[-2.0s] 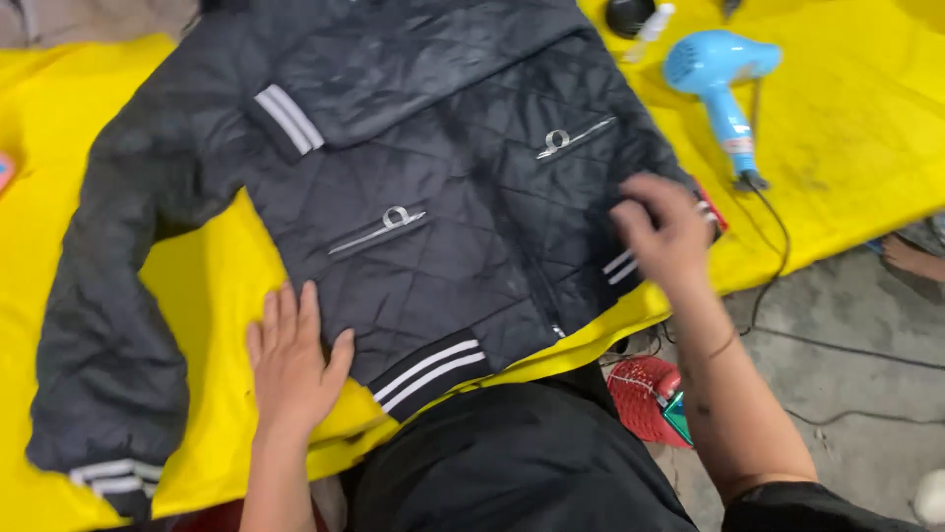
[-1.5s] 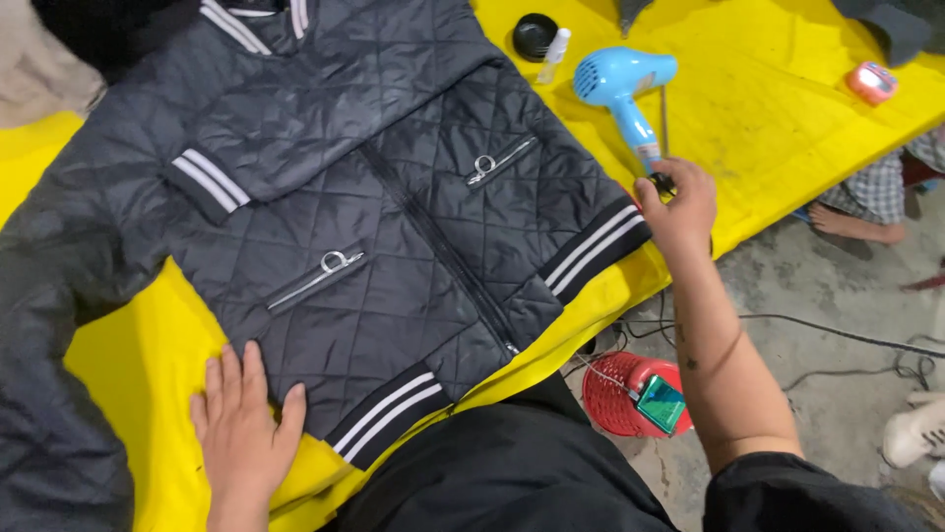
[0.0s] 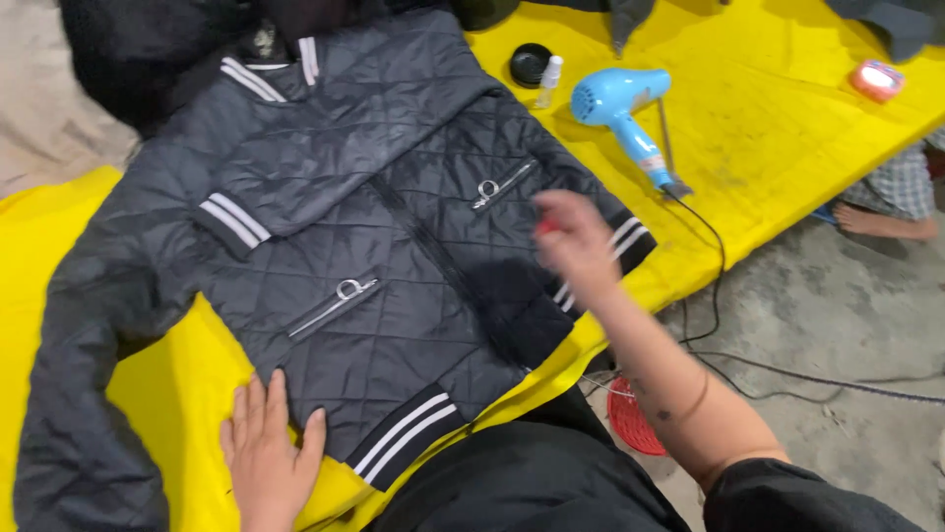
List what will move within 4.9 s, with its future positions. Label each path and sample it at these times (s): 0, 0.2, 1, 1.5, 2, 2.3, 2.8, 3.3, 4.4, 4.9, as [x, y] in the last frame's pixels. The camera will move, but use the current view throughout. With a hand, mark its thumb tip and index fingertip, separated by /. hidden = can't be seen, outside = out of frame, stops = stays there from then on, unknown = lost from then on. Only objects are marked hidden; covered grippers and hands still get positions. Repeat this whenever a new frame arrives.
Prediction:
red thread snips: [548, 226] [443, 280] [445, 240] [467, 289] [449, 422] [443, 416] [444, 416] [445, 379] [445, 348] [424, 325]
left hand: [317, 410]/[274, 375] [320, 409]/[276, 373] [318, 416]/[276, 378] [432, 466]/[397, 404] [415, 467]/[398, 427] [392, 464]/[393, 431] [375, 442]/[379, 426] [401, 439]/[378, 432] [361, 428]/[357, 404] [342, 417]/[351, 416]
right hand: [544, 238]/[537, 202] [433, 291]/[426, 262] [436, 246]/[438, 223] [448, 278]/[460, 286] [433, 451]/[421, 409] [433, 444]/[418, 402] [430, 452]/[418, 410] [426, 395]/[437, 393] [427, 350]/[429, 355] [411, 332]/[415, 340]

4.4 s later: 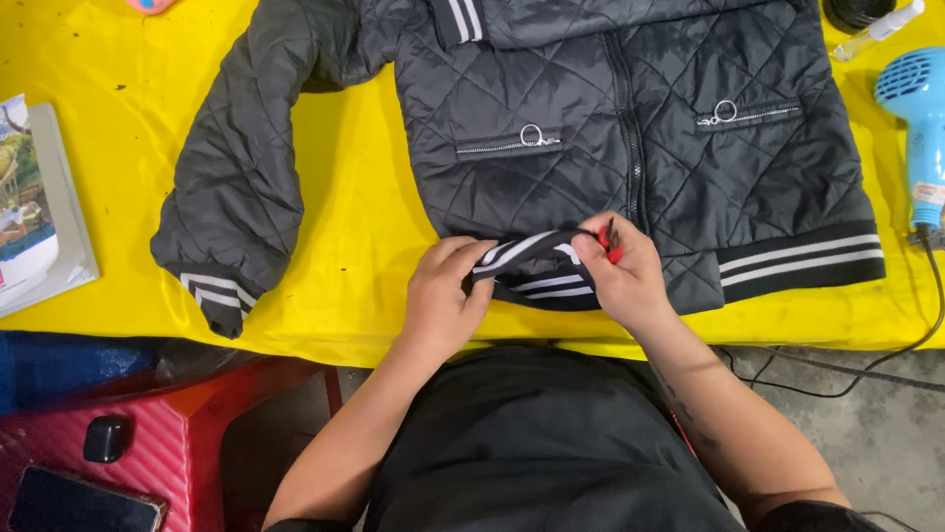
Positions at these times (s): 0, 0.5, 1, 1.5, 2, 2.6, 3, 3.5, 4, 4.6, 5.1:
red thread snips: [610, 242] [599, 211] [587, 190] [666, 244] [623, 249] [622, 230] [621, 232] [629, 225] [683, 236] [679, 229] [665, 208]
left hand: [484, 271]/[493, 248] [472, 252]/[481, 256] [492, 256]/[493, 243] [548, 267]/[563, 245] [565, 259]/[583, 230] [551, 233]/[567, 255] [552, 234]/[570, 253] [568, 246]/[573, 251] [548, 232]/[555, 238] [549, 231]/[555, 235] [609, 261]/[603, 206]
right hand: [578, 237]/[577, 242] [569, 212]/[568, 221] [553, 206]/[560, 215] [627, 238]/[626, 229] [598, 254]/[604, 265] [596, 245]/[589, 252] [597, 247]/[588, 250] [593, 245]/[593, 245] [644, 254]/[645, 249] [642, 242]/[642, 245] [628, 226]/[630, 228]

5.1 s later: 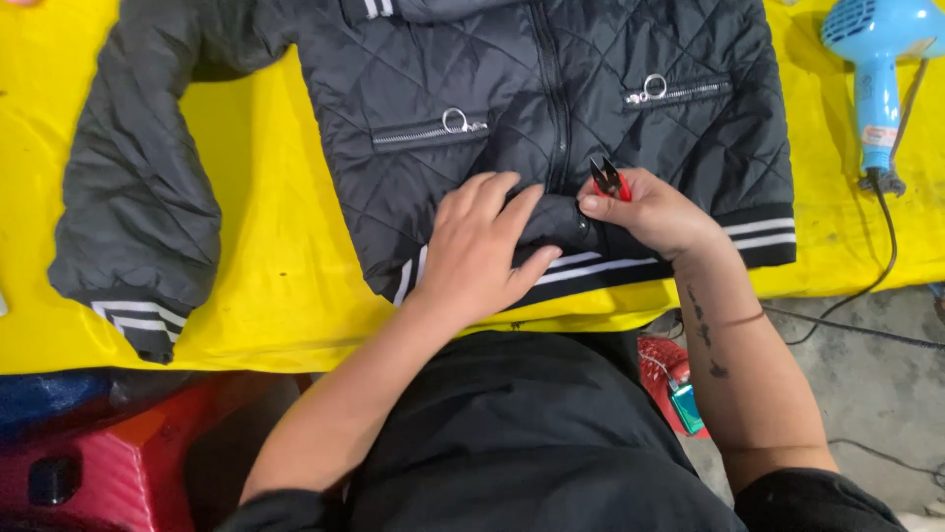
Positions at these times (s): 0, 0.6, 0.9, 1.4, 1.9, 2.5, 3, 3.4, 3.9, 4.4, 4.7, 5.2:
red thread snips: [610, 180] [610, 172] [701, 160] [586, 244] [586, 238] [588, 231] [600, 235] [592, 232] [592, 232] [597, 225] [678, 183] [683, 154]
left hand: [552, 245]/[540, 187] [549, 208]/[563, 199] [548, 198]/[553, 181] [534, 184]/[534, 179] [534, 184]/[534, 179] [535, 187]/[537, 180] stops
right hand: [574, 203]/[577, 204] [577, 189]/[577, 194] [681, 138]/[666, 133] [564, 243]/[583, 215] [569, 236]/[576, 213] [570, 228]/[569, 209] [574, 233]/[581, 207] [565, 231]/[570, 199] [562, 230]/[567, 202] [567, 222]/[574, 199] [641, 172]/[678, 133] [637, 163]/[641, 157]

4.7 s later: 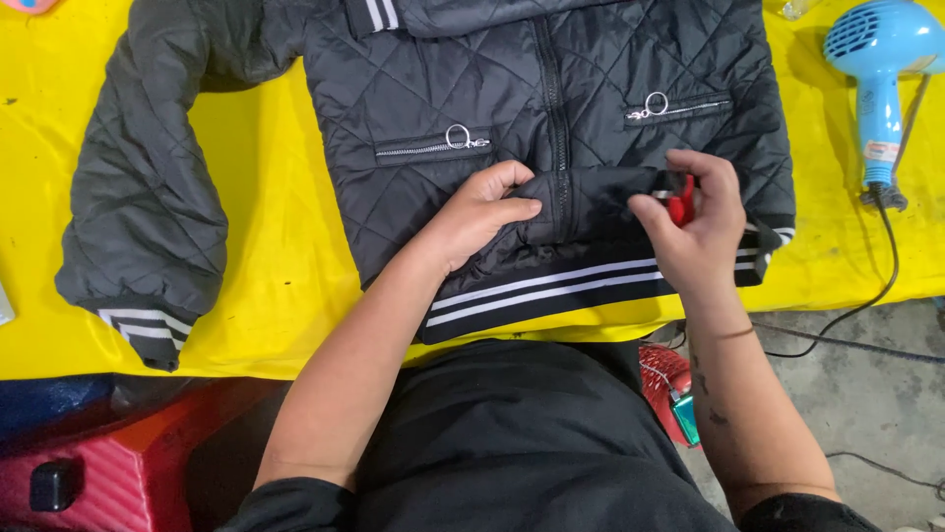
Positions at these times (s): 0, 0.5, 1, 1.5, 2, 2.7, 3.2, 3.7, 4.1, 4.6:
red thread snips: [681, 201] [686, 171] [684, 172] [691, 170] [705, 176] [669, 236] [616, 206] [595, 347] [647, 293] [696, 280]
left hand: [545, 205]/[546, 194] [543, 204]/[547, 197] [632, 227]/[621, 167] [606, 200]/[608, 198] [592, 257]/[580, 205] [541, 223]/[529, 159] [542, 201]/[526, 129] [530, 266]/[511, 185] [475, 304]/[442, 238] [477, 302]/[443, 236]
right hand: [645, 189]/[682, 151] [640, 179]/[644, 172] [639, 182]/[643, 176] [644, 178]/[649, 174] [657, 172]/[659, 173] [646, 221]/[632, 188] [599, 191]/[585, 169] [586, 314]/[572, 303] [638, 274]/[627, 255] [685, 257]/[679, 243]

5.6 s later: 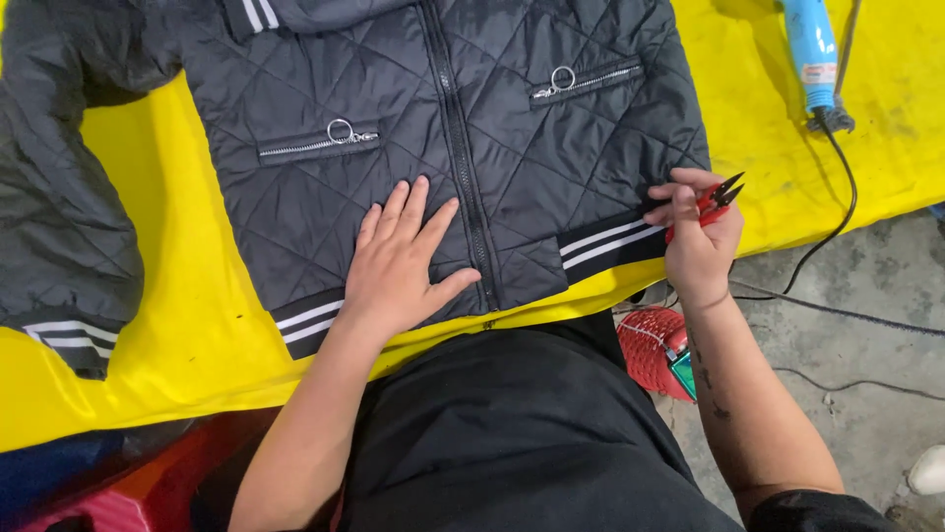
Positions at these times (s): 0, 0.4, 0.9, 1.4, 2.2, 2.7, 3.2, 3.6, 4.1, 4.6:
red thread snips: [710, 205] [711, 200] [615, 125] [524, 109] [416, 105] [419, 98] [409, 107] stops
left hand: [476, 274]/[453, 203] [474, 275]/[452, 207] [470, 281]/[451, 211] [361, 160]/[337, 120] [352, 150]/[341, 131] [367, 160]/[355, 155] [348, 143]/[360, 140] [267, 155]/[297, 162] [301, 133]/[311, 115] [289, 151]/[278, 146]
right hand: [687, 187]/[677, 175] [684, 183]/[676, 169] [581, 112]/[578, 99] [503, 108]/[495, 98] [403, 109]/[408, 113] [404, 102]/[403, 102] [393, 144]/[413, 117] [393, 144]/[417, 118] stops

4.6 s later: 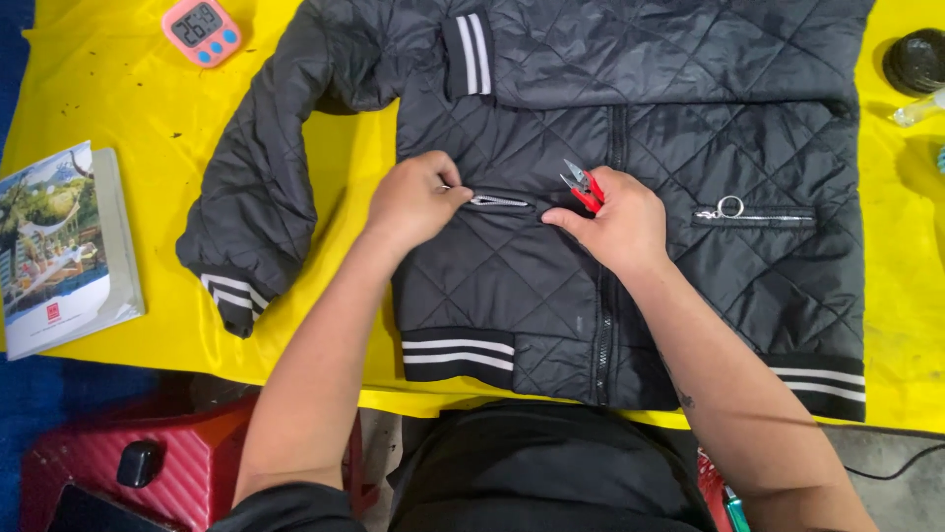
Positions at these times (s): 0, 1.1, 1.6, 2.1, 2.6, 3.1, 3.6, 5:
red thread snips: [586, 189] [742, 202] [737, 195] [782, 212] [877, 239] [875, 253] stops
left hand: [465, 195]/[456, 188] [684, 252]/[689, 234] [679, 253]/[682, 236] [668, 253]/[677, 231] [694, 235]/[697, 211] [686, 237]/[690, 231] [689, 239]/[692, 227] [696, 214]/[705, 206]
right hand: [550, 212]/[584, 200] [711, 214]/[734, 202] [724, 212]/[741, 191] [758, 219]/[767, 220] [845, 232]/[885, 218] [708, 253]/[730, 212] [723, 224]/[728, 218] [711, 215]/[716, 207]

